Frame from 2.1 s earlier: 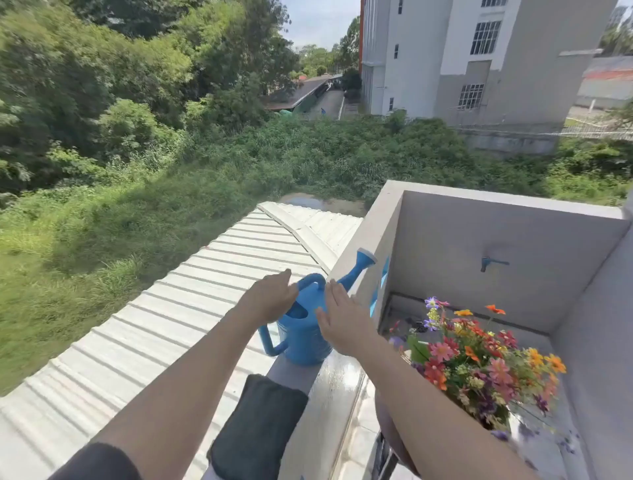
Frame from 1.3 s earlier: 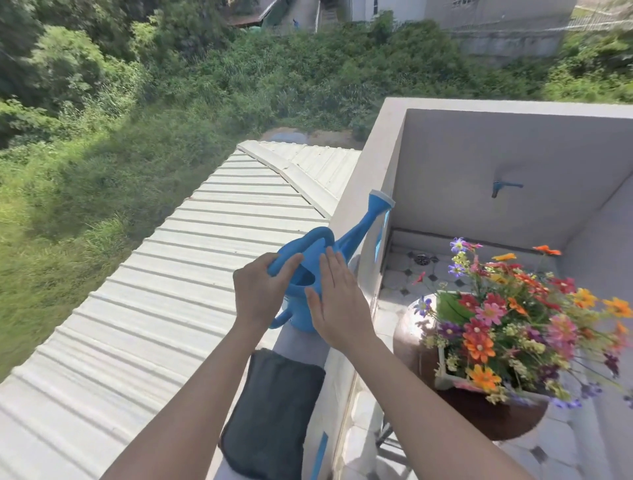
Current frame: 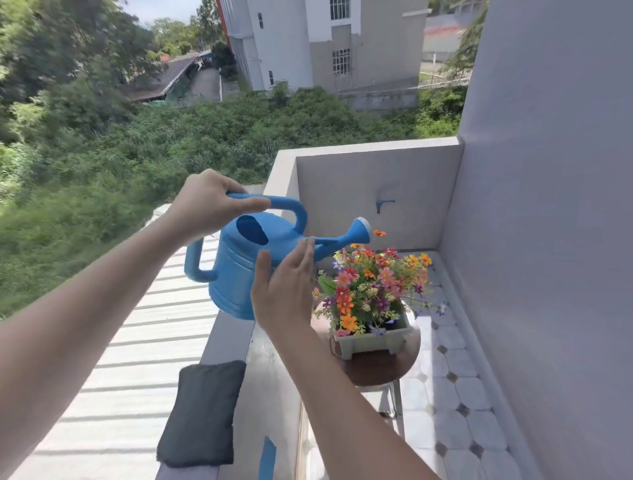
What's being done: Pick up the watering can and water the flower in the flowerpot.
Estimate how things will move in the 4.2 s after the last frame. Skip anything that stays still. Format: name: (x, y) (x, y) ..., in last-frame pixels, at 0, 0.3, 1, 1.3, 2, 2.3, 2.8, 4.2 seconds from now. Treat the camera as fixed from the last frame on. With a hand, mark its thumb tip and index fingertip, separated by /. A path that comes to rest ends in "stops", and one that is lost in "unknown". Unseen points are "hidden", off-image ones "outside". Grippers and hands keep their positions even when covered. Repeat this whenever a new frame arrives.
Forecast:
blue watering can: (252, 262) (232, 253) (220, 261) (219, 247) (220, 230) (229, 228) (219, 202) (228, 238)
left hand: (272, 200)/(257, 212) (273, 197)/(254, 204) (290, 220)/(270, 219) (300, 203)/(277, 205) (304, 183)/(271, 185) (309, 180)/(283, 182) (292, 156)/(263, 159) (310, 195)/(281, 194)
right hand: (260, 249)/(305, 235) (241, 254)/(290, 235) (233, 273)/(279, 257) (239, 258)/(282, 243) (242, 240)/(285, 225) (255, 236)/(291, 220) (240, 210)/(277, 197) (251, 243)/(292, 230)

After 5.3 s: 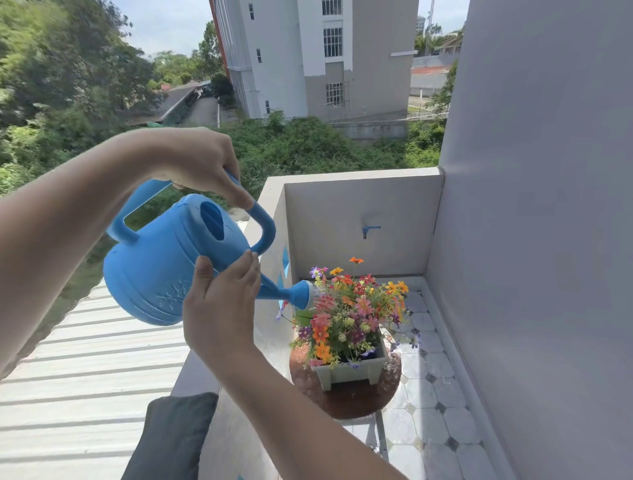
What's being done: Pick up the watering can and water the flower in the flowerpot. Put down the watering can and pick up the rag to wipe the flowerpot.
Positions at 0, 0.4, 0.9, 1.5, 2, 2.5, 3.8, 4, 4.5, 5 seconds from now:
blue watering can: (168, 259) (173, 273) (180, 236) (191, 235) (181, 263) (198, 259) (183, 337) (184, 342) (183, 351) (183, 351)
dark grey rag: (171, 437) (171, 437) (171, 437) (171, 437) (171, 437) (171, 437) (171, 437) (171, 437) (171, 437) (127, 477)
left hand: (261, 208)/(225, 208) (268, 220)/(237, 220) (269, 183)/(238, 185) (277, 181)/(249, 183) (274, 209)/(245, 211) (261, 191)/(240, 202) (156, 316)/(154, 344) (163, 324)/(169, 343) (123, 348)/(138, 364) (157, 440)/(146, 456)
right hand: (199, 259)/(248, 248) (205, 270)/(252, 260) (214, 234)/(256, 224) (223, 231)/(264, 223) (214, 255)/(258, 251) (224, 252)/(262, 234) (192, 320)/(198, 302) (197, 322)/(201, 304) (200, 334)/(210, 323) (182, 436)/(199, 424)

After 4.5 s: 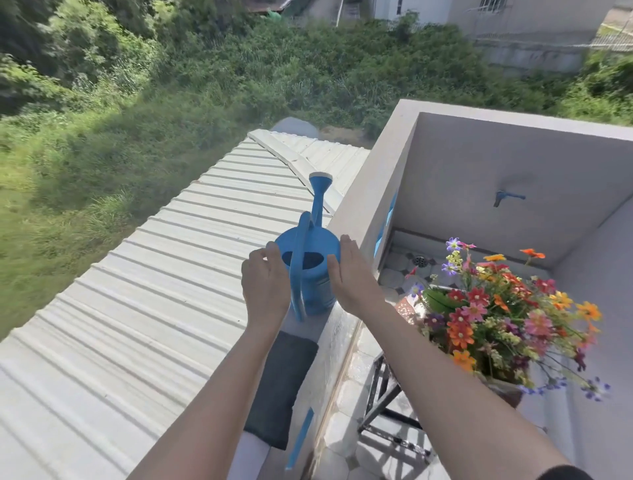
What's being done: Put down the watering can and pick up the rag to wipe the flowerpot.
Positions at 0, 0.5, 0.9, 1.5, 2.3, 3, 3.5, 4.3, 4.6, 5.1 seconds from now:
dark grey rag: (281, 388) (268, 380) (276, 382) outside (436, 402) (460, 335) (457, 315) (482, 331) (489, 331) (477, 345)
pale green flowerpot with colorful flowers: (494, 341) (494, 341) (494, 341) (494, 341) (494, 341) (472, 314) (479, 311) (490, 307) (493, 305) (497, 302)
left hand: (263, 249)/(273, 269) (269, 338)/(256, 346) (284, 333)/(271, 325) (461, 460)/(461, 429) (394, 371)/(401, 365) (464, 324)/(422, 299) (431, 317)/(433, 290) (460, 340)/(481, 313) (463, 340)/(485, 315) (470, 346)/(485, 338)
right hand: (331, 258)/(338, 248) (293, 346)/(307, 340) (311, 341)/(316, 339) (478, 401)/(486, 388) (503, 383)/(493, 386) (486, 320)/(492, 323) (494, 314)/(512, 326) (502, 303)/(526, 324) (504, 300)/(530, 321) (510, 296)/(538, 317)

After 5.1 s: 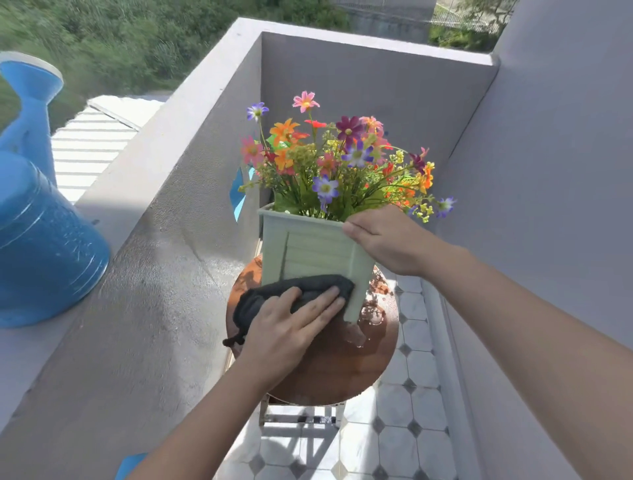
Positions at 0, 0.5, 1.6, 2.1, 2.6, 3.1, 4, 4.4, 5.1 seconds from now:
dark grey rag: (287, 299) (280, 295) (268, 236) (257, 259) (263, 263) (317, 206) (327, 220) (344, 217) (346, 290)
pale green flowerpot with colorful flowers: (324, 233) (316, 223) (317, 200) (321, 204) (332, 207) (363, 157) (386, 181) (385, 185) (392, 195)
left hand: (306, 300)/(330, 284) (291, 295)/(311, 284) (248, 191)/(273, 200) (282, 206)/(279, 211) (281, 205)/(279, 209) (338, 187)/(327, 167) (350, 220)/(349, 195) (346, 210)/(360, 183) (361, 307)/(368, 271)
right hand: (342, 222)/(372, 241) (342, 216)/(369, 234) (343, 209)/(364, 228) (349, 226)/(357, 242) (300, 230)/(324, 242) (375, 193)/(390, 221) (413, 206)/(422, 235) (414, 205)/(426, 240) (420, 209)/(423, 241)

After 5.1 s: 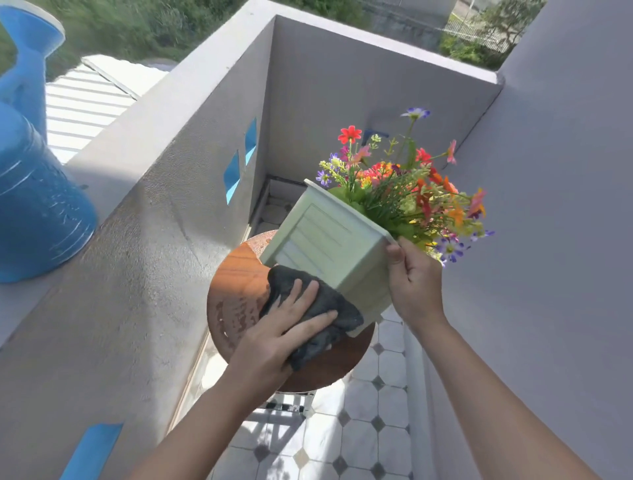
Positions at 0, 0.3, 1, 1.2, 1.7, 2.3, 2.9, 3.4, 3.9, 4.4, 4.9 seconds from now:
dark grey rag: (312, 312) (324, 257) (260, 248) (268, 256) (289, 275) (292, 252) (304, 247) (283, 267) (263, 240) (256, 255) (267, 327)
pale green flowerpot with colorful flowers: (356, 242) (363, 241) (344, 249) (347, 248) (352, 245) (354, 261) (364, 256) (327, 263) (331, 277) (326, 274) (322, 263)
left hand: (325, 331)/(337, 295) (340, 271)/(334, 234) (300, 180)/(295, 200) (297, 198)/(284, 214) (296, 208)/(287, 233) (303, 225)/(302, 253) (306, 232)/(318, 269) (297, 271)/(313, 240) (276, 219)/(276, 222) (266, 257)/(278, 283) (286, 354)/(289, 287)
right hand: (397, 239)/(397, 269) (398, 244)/(401, 274) (392, 254)/(387, 274) (398, 263)/(375, 260) (336, 276)/(359, 269) (364, 257)/(380, 287) (394, 253)/(416, 282) (376, 258)/(393, 290) (385, 277)/(397, 308) (363, 265)/(382, 299) (376, 261)/(390, 294)

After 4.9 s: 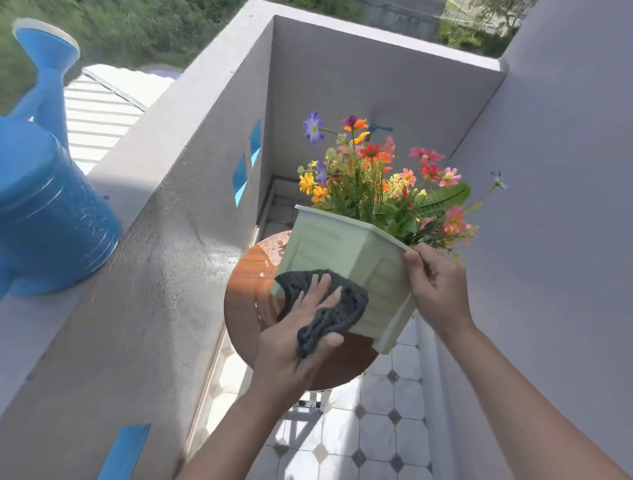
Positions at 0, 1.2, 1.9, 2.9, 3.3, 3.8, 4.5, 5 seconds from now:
dark grey rag: (324, 307) (280, 239) (289, 269) (336, 251) (320, 241) (294, 241) (287, 284) (263, 241)
pale green flowerpot with colorful flowers: (358, 252) (357, 253) (368, 260) (385, 253) (365, 257) (352, 254) (335, 256) (332, 260)
left hand: (344, 328)/(339, 272) (275, 208)/(276, 231) (314, 226)/(303, 235) (343, 241)/(347, 276) (320, 230)/(318, 229) (301, 235)/(300, 234) (295, 282)/(297, 275) (261, 226)/(266, 252)
right hand: (409, 248)/(423, 277) (404, 248)/(421, 276) (447, 266)/(440, 254) (401, 250)/(408, 274) (400, 261)/(403, 290) (389, 254)/(393, 279) (362, 250)/(372, 277) (357, 260)/(366, 284)

